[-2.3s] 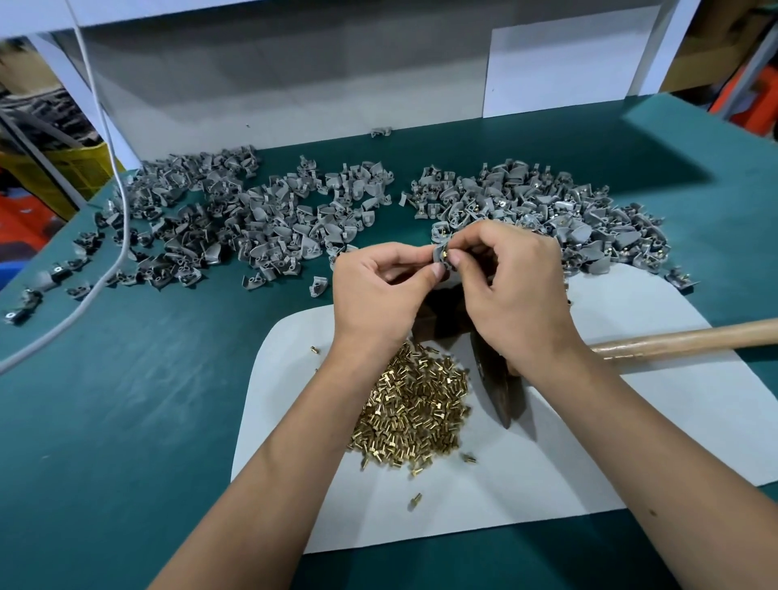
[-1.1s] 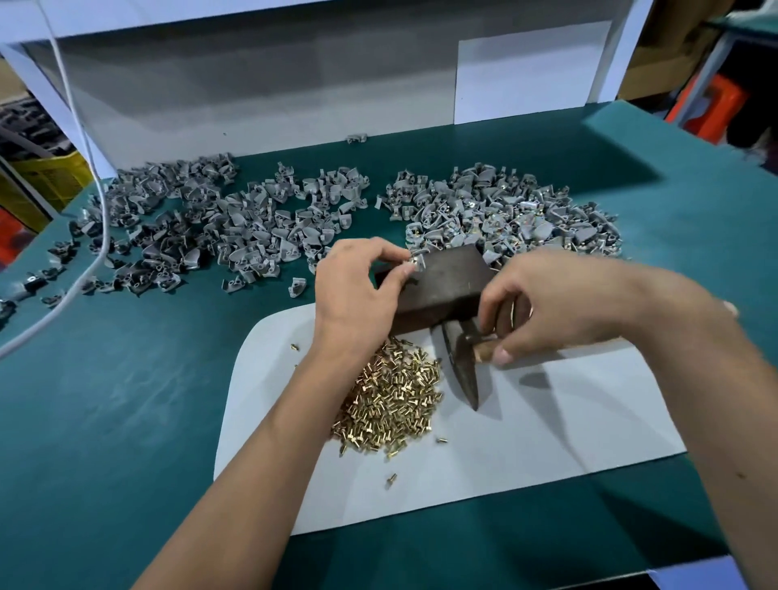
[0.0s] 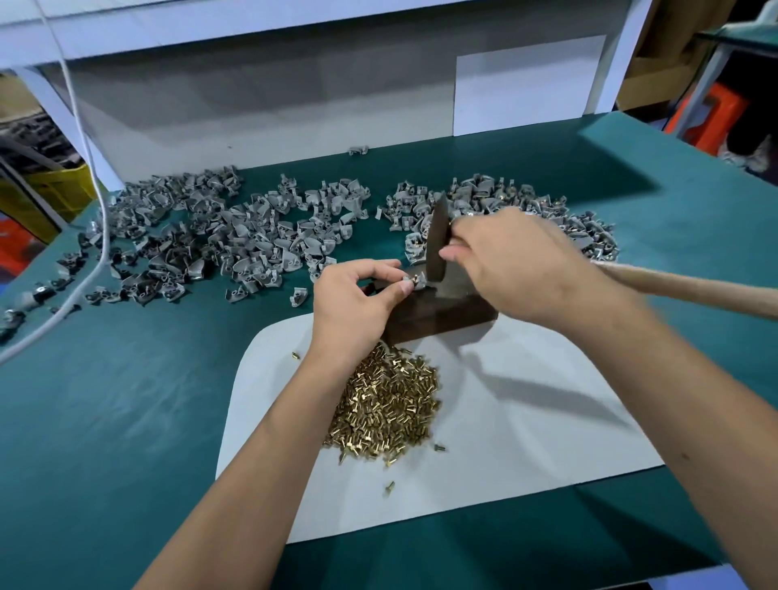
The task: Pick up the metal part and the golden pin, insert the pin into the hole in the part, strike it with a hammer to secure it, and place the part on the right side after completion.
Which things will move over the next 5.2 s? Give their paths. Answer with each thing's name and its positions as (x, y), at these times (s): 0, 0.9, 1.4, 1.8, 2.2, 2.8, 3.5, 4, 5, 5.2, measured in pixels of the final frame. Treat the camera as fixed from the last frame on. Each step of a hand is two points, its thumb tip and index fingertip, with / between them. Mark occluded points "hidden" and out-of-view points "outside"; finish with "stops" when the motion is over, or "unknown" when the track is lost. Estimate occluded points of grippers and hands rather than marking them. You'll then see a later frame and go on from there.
wooden-handled hammer: (614, 274) (582, 308) (570, 278) (577, 289) (600, 283) (602, 348) stops
small grey metal part: (298, 296) (298, 296) (298, 296) (298, 296) (298, 296) (298, 296) hidden hidden (335, 257) (357, 254)
left hand: (408, 286)/(408, 281) (405, 287)/(407, 281) (406, 284)/(406, 282) (405, 284)/(405, 282) (402, 278)/(407, 280) (401, 280)/(407, 286) (313, 290)/(310, 279) (290, 303)/(294, 293) (351, 257)/(341, 250) (364, 268)/(357, 240)
right hand: (440, 239)/(456, 250) (431, 247)/(446, 258) (440, 207)/(453, 212) (426, 233)/(440, 239) (482, 332)/(482, 319) (417, 298)/(406, 267) (464, 234)/(491, 244) (287, 363)/(290, 348) (457, 238)/(450, 229) (482, 242)/(471, 235)

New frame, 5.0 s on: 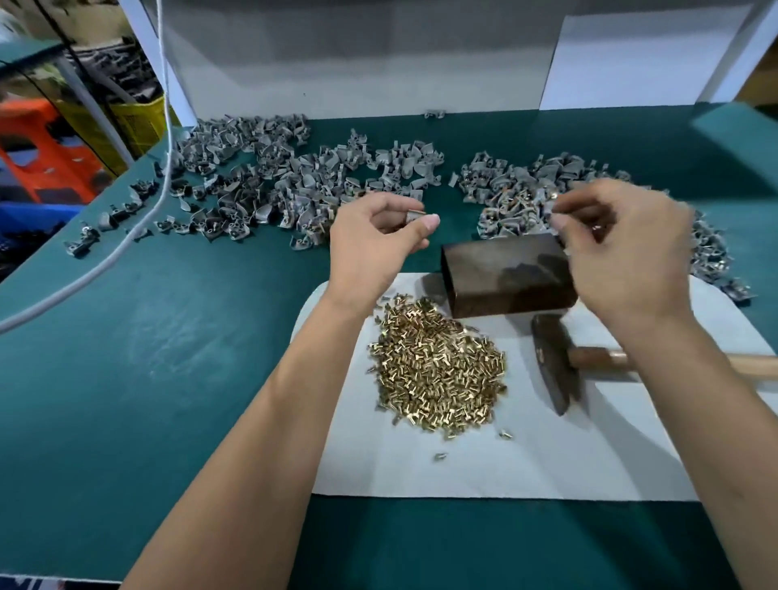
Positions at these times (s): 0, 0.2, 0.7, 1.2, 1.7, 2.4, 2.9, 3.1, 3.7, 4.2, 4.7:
small grey metal part: (416, 218) (440, 217) (479, 243) (489, 246) (493, 253) (488, 236) (497, 227) (494, 233) (492, 242) (506, 254) (500, 261)
golden pin: (553, 197) (543, 207) (520, 232) (499, 243) (504, 241) (496, 229) (501, 231) (497, 236) (492, 248) (505, 257) (495, 257)
left hand: (429, 221)/(419, 212) (442, 235)/(439, 203) (495, 264)/(479, 231) (498, 270)/(492, 236) (490, 273)/(492, 240) (487, 246)/(485, 226) (494, 257)/(493, 215) (491, 262)/(489, 225) (493, 272)/(491, 237) (493, 256)/(495, 249) (482, 262)/(481, 259)
right hand: (555, 216)/(548, 205) (578, 225)/(568, 215) (529, 233)/(520, 222) (502, 250)/(525, 230) (507, 257)/(526, 234) (505, 236)/(503, 226) (510, 233)/(508, 233) (510, 237)/(504, 238) (508, 246)/(496, 245) (512, 254)/(505, 254) (570, 379)/(586, 354)

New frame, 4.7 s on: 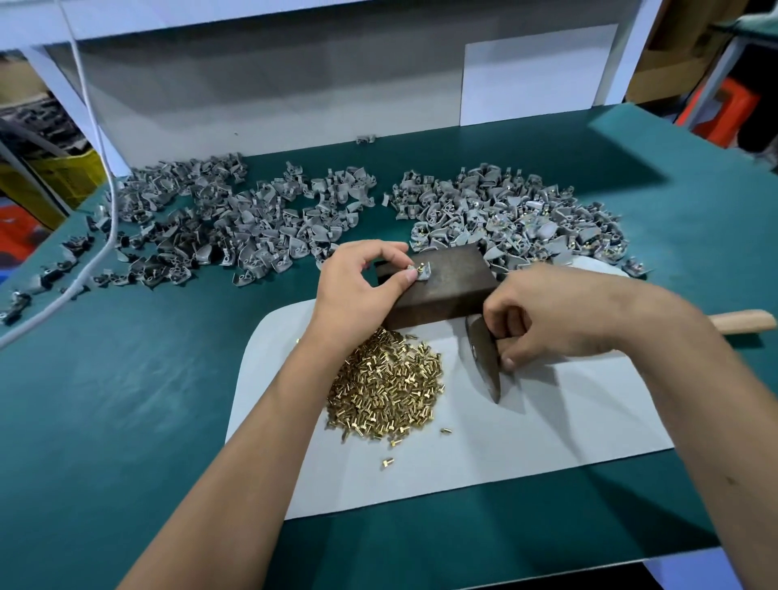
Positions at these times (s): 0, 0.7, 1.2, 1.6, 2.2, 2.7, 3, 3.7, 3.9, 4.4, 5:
wooden-handled hammer: (614, 335) (592, 273) (591, 274) (600, 278) (572, 274) (613, 266) (601, 280) (604, 268) (579, 300) (598, 264) (582, 324)
right hand: (500, 369)/(508, 344) (449, 209)/(460, 224) (448, 215)/(458, 229) (431, 229)/(441, 236) (439, 205)/(445, 210) (445, 226)/(461, 239) (428, 234)/(440, 244) (429, 227)/(442, 235) (428, 226)/(439, 232) (482, 332)/(479, 320) (432, 275)/(435, 263)

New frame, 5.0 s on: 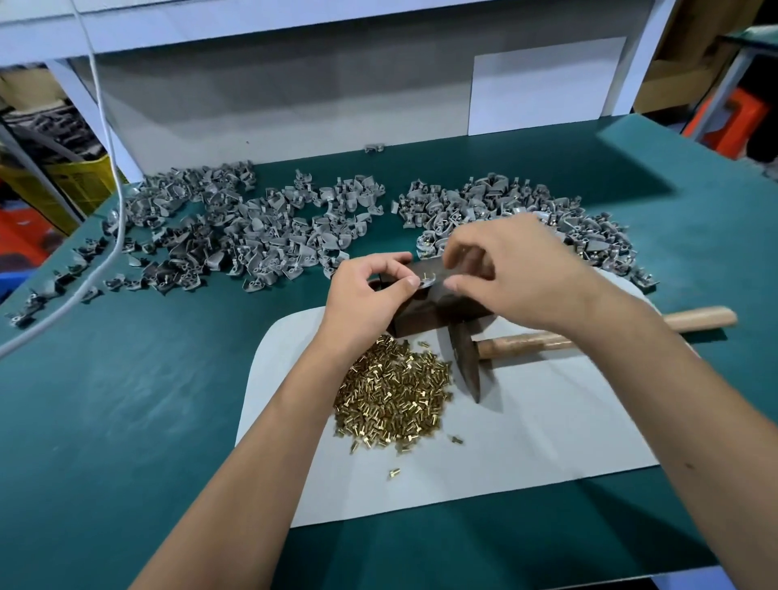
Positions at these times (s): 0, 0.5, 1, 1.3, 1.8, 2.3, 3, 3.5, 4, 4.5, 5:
small grey metal part: hidden hidden hidden hidden hidden hidden (292, 261) (374, 256) (379, 261) (390, 253) (420, 267)
golden pin: hidden hidden hidden hidden hidden hidden hidden (460, 237) (495, 230) (466, 236) (424, 247)
left hand: (415, 282)/(417, 288) (402, 258)/(404, 275) (323, 263)/(326, 259) (285, 286)/(299, 270) (285, 292)/(297, 278) (297, 294)/(305, 269) (301, 269)/(296, 251) (384, 261)/(382, 253) (388, 265)/(384, 257) (400, 267)/(395, 244) (428, 285)/(414, 249)
right hand: (441, 285)/(444, 272) (433, 256)/(465, 265) (468, 242)/(482, 245) (370, 315)/(368, 306) (310, 349)/(306, 349) (341, 338)/(326, 359) (349, 310)/(321, 326) (478, 242)/(456, 231) (512, 245)/(492, 235) (473, 242)/(470, 234) (437, 265)/(426, 246)

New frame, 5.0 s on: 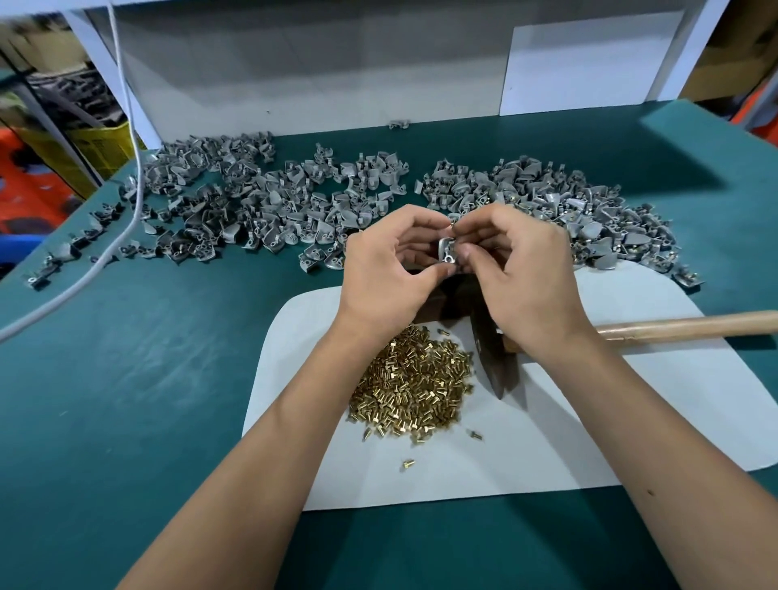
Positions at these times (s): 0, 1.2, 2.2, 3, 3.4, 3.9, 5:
small grey metal part: (446, 251) (445, 249) (448, 239) (450, 251) (447, 247) (450, 253) (462, 267)
golden pin: (452, 229) (452, 241) (456, 240) (456, 252) (453, 251) (456, 255) (461, 263)
left hand: (453, 270)/(441, 231) (450, 266)/(438, 234) (453, 265)/(444, 225) (459, 276)/(453, 244) (457, 274)/(448, 244) (461, 278)/(449, 251) (456, 271)/(452, 265)
right hand: (464, 249)/(454, 227) (465, 250)/(465, 230) (467, 238)/(462, 238) (467, 253)/(459, 252) (465, 249)/(455, 245) (467, 250)/(457, 248) (481, 256)/(478, 261)

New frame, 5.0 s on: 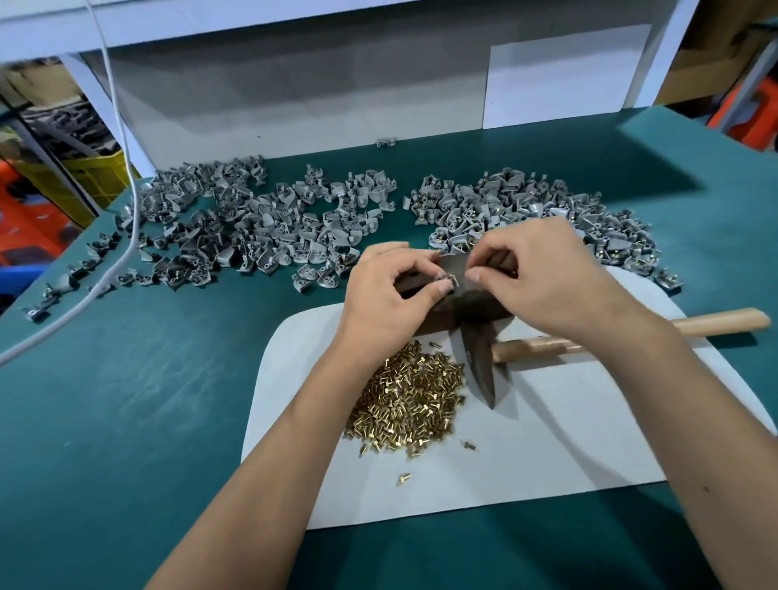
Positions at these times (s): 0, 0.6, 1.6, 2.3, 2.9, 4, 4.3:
wooden-handled hammer: (614, 339) (646, 309) (649, 291) (643, 282) (646, 283) (638, 308) (617, 346)
right hand: (467, 270)/(465, 275) (529, 339)/(530, 333) (474, 237)/(500, 263) (463, 224)/(484, 245) (468, 230)/(494, 256) (502, 364)/(504, 341) (462, 287)/(472, 276)

